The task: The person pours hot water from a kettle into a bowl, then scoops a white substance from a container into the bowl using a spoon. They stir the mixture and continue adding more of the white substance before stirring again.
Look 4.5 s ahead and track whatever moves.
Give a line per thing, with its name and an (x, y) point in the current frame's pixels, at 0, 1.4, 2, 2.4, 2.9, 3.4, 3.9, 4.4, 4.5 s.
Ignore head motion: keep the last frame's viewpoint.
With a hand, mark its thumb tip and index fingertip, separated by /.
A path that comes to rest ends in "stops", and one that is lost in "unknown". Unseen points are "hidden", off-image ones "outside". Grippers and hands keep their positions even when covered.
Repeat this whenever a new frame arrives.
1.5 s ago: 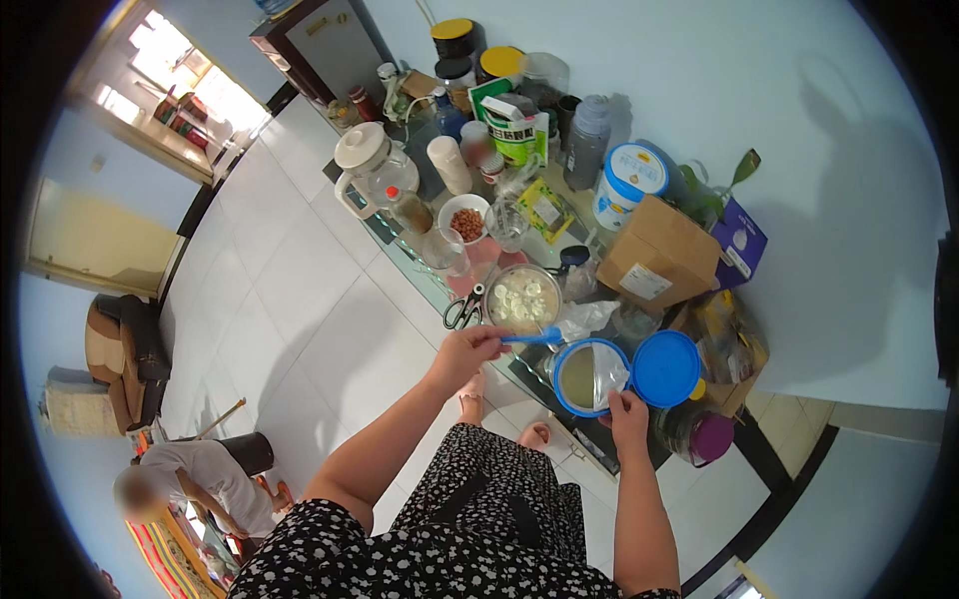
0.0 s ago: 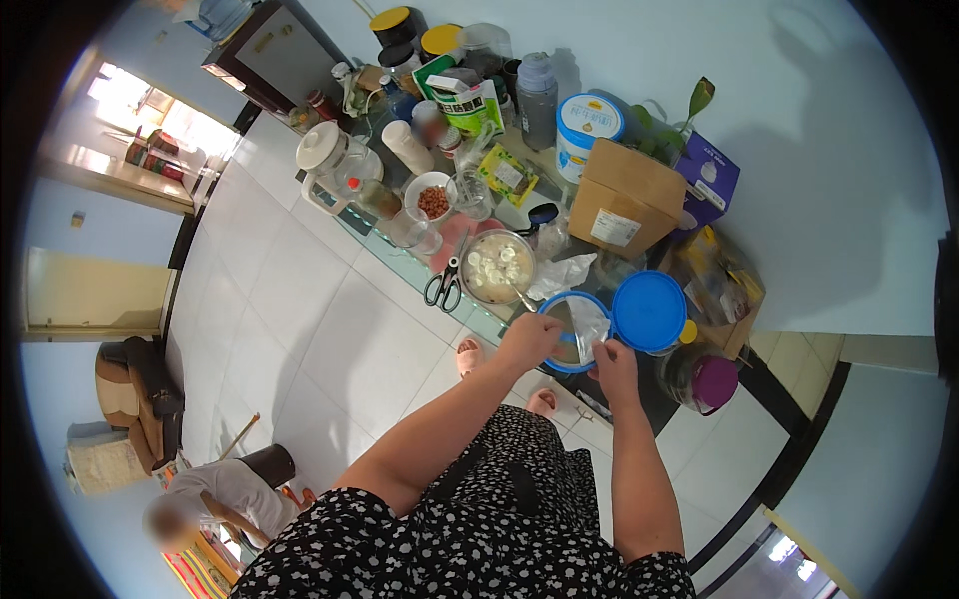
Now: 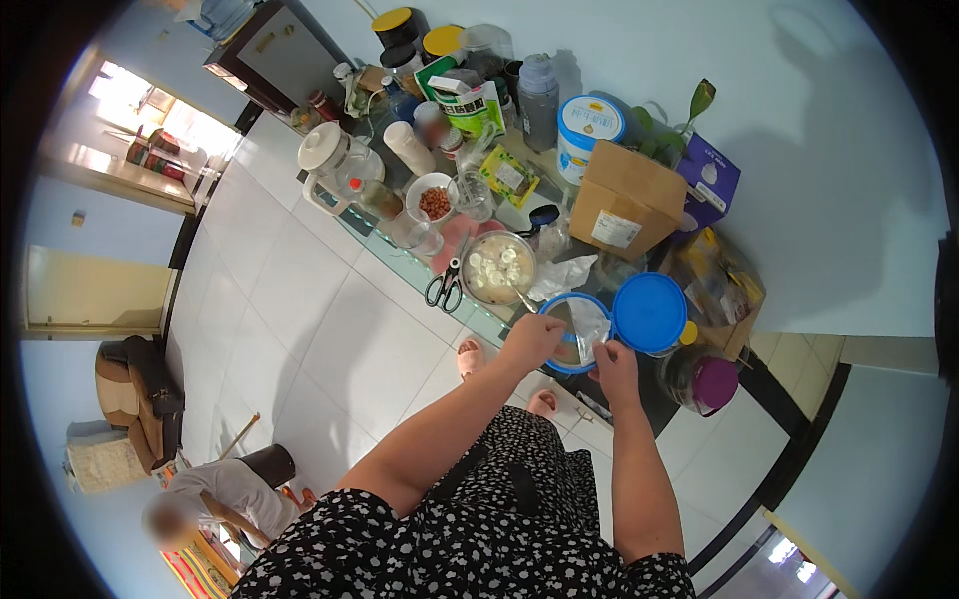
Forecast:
left hand: (558, 330)/(564, 328) (516, 336)/(532, 321) (549, 325)/(533, 294) (577, 338)/(595, 305) (564, 342)/(570, 333) (556, 338)/(547, 306) (549, 330)/(545, 311) (559, 326)/(548, 310) (558, 332)/(546, 313)
right hand: (593, 345)/(593, 358) (603, 345)/(602, 359) (620, 347)/(627, 326) (630, 346)/(635, 331) (587, 347)/(621, 333) (709, 347)/(684, 324) (551, 347)/(562, 310) (592, 346)/(612, 326) (586, 353)/(605, 332)

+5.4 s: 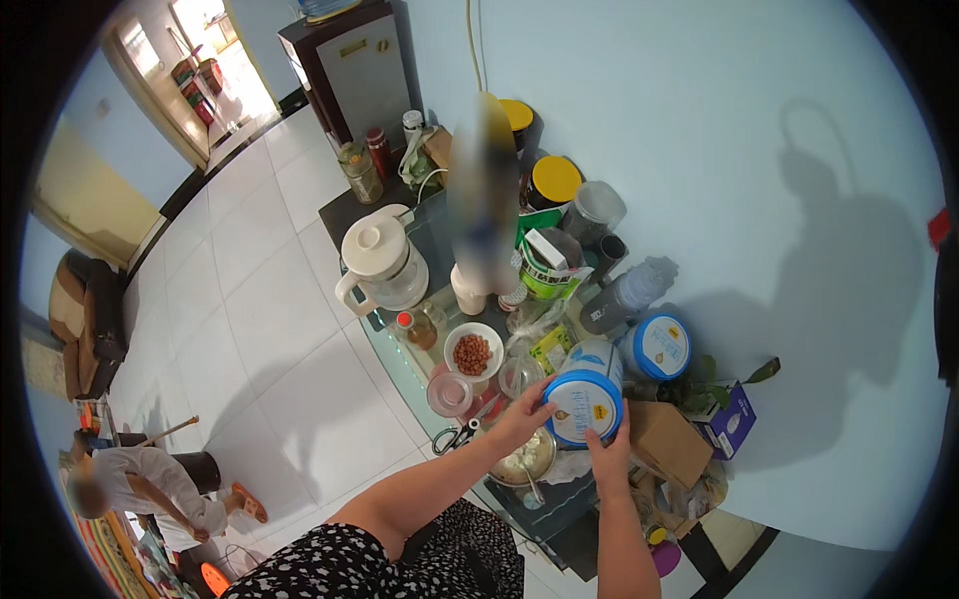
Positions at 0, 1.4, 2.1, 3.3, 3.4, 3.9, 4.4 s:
milk powder can with blue flip lid: (584, 398) (599, 373) (600, 350) stops
yellow-green packet: (550, 349) (550, 349) (550, 349) (541, 371) (547, 371) (541, 367) (551, 322)
left hand: (555, 404)/(553, 377) (578, 355)/(576, 338) (582, 336)/(576, 323) (532, 363)/(529, 363) (544, 367)/(538, 366) (529, 351)/(532, 351) (537, 332)/(533, 324)
right hand: (587, 431)/(622, 400) (604, 402)/(635, 384) (609, 374)/(638, 358) (577, 374)/(600, 327) (582, 378)/(604, 332) (582, 374)/(604, 331) (583, 373)/(596, 335)

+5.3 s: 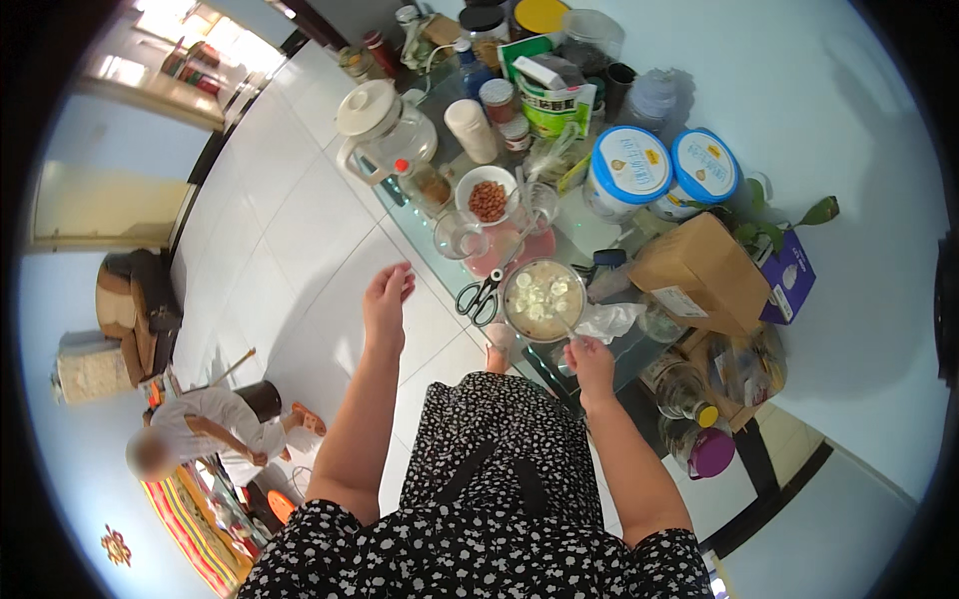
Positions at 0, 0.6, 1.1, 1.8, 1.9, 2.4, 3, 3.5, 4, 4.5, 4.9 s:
metal spoon: (566, 325) (558, 300) (576, 316) (562, 304) (567, 305) (575, 305) (564, 312) (551, 314) (560, 329) (568, 313) (583, 313)
left hand: (399, 270)/(408, 266) (431, 350)/(440, 343) (494, 342)/(503, 335) unknown
right hand: (573, 340)/(573, 337) (574, 314)/(578, 308) (606, 319)/(595, 328) (578, 324)/(581, 312) (585, 321)/(588, 313) (591, 318)/(590, 314) (599, 318)/(589, 322) (577, 330)/(579, 326) (587, 349)/(590, 344) (599, 342)/(602, 333) (601, 330)/(604, 321)

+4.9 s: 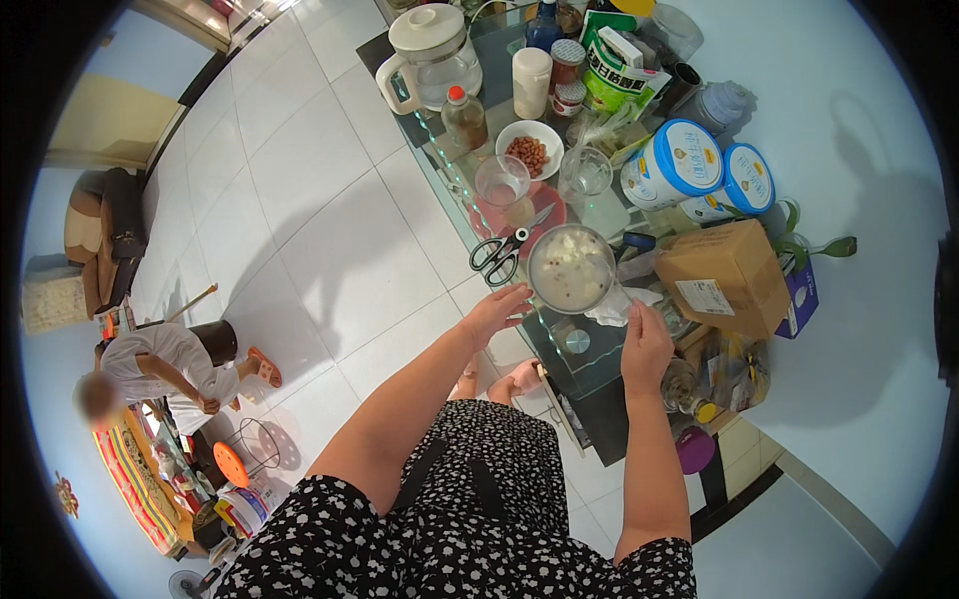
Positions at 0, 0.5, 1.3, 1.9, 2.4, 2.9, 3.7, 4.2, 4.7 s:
metal spoon: (617, 289) (616, 293) (594, 275) (585, 287) (587, 295) (605, 285) (597, 287) (610, 296) (618, 284)
right hand: (634, 310)/(636, 301) (627, 307)/(629, 299) (610, 299)/(613, 289) (603, 310)/(606, 301) (607, 320)/(609, 313) (627, 320)/(629, 312) (630, 308)/(619, 308) (625, 308)/(623, 307) (628, 295)/(624, 287)

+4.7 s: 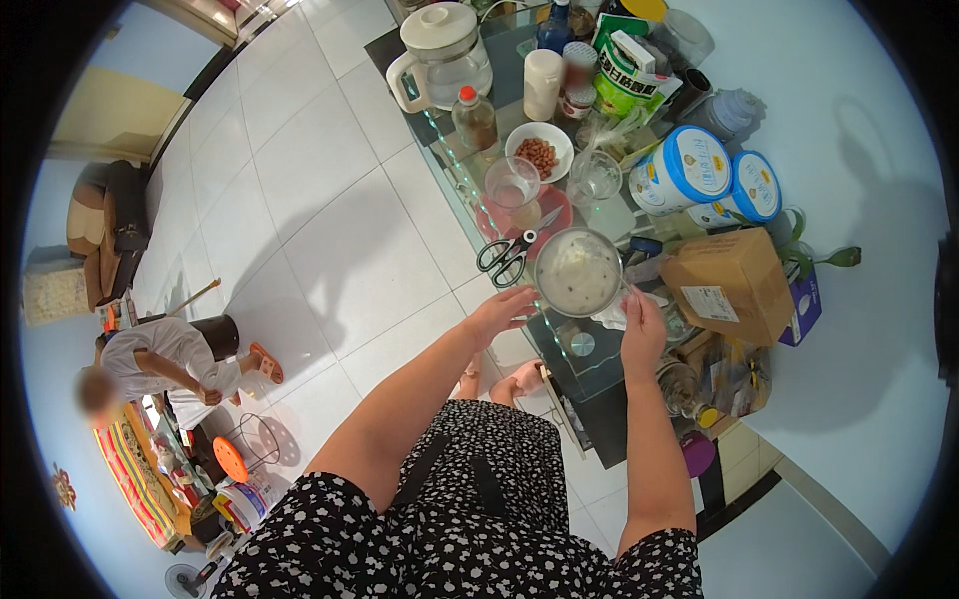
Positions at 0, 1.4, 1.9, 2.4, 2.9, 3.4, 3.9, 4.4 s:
metal spoon: (623, 288) (591, 309) (589, 311) (604, 314) (625, 276) (624, 283) (609, 272) (628, 268)
right hand: (633, 299)/(629, 291) (617, 337)/(617, 328) (611, 345)/(614, 334) (614, 335)/(617, 318) (631, 288)/(633, 278) (638, 298)/(639, 288) (617, 284)/(619, 274) (641, 274)/(640, 272)

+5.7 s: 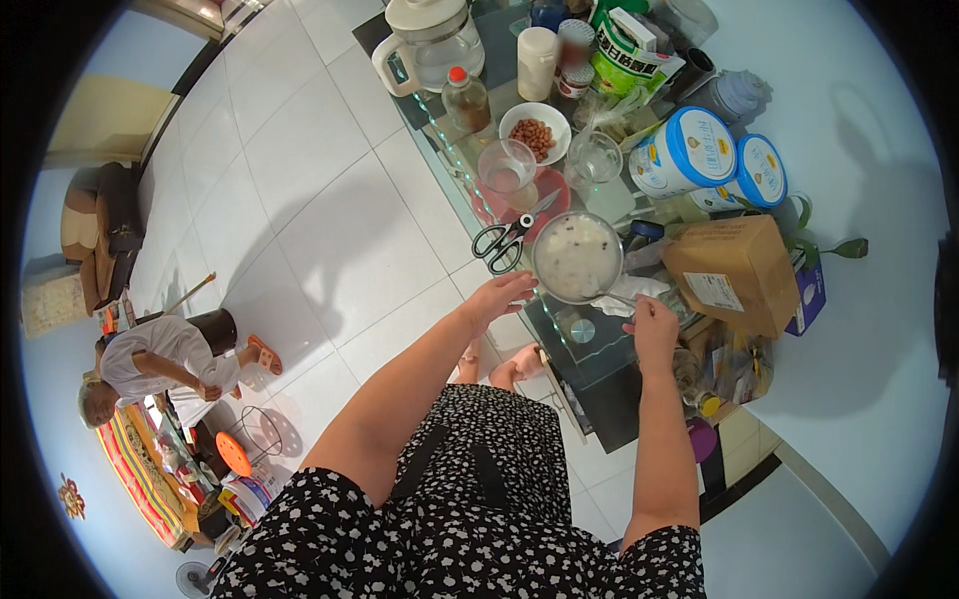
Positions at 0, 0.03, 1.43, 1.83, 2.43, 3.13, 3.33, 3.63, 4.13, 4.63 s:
metal spoon: (614, 298) (614, 298) (555, 274) (588, 286) (567, 273) (566, 281) (560, 291) (583, 279) (625, 253) hidden
right hand: (643, 299)/(634, 296) (643, 299)/(634, 296) (571, 310)/(561, 285) (605, 326)/(603, 306) (580, 307)/(570, 282) (583, 315)/(573, 288) (583, 326)/(575, 302) (611, 305)/(612, 292) (632, 261)/(635, 255) (636, 281)/(638, 275)

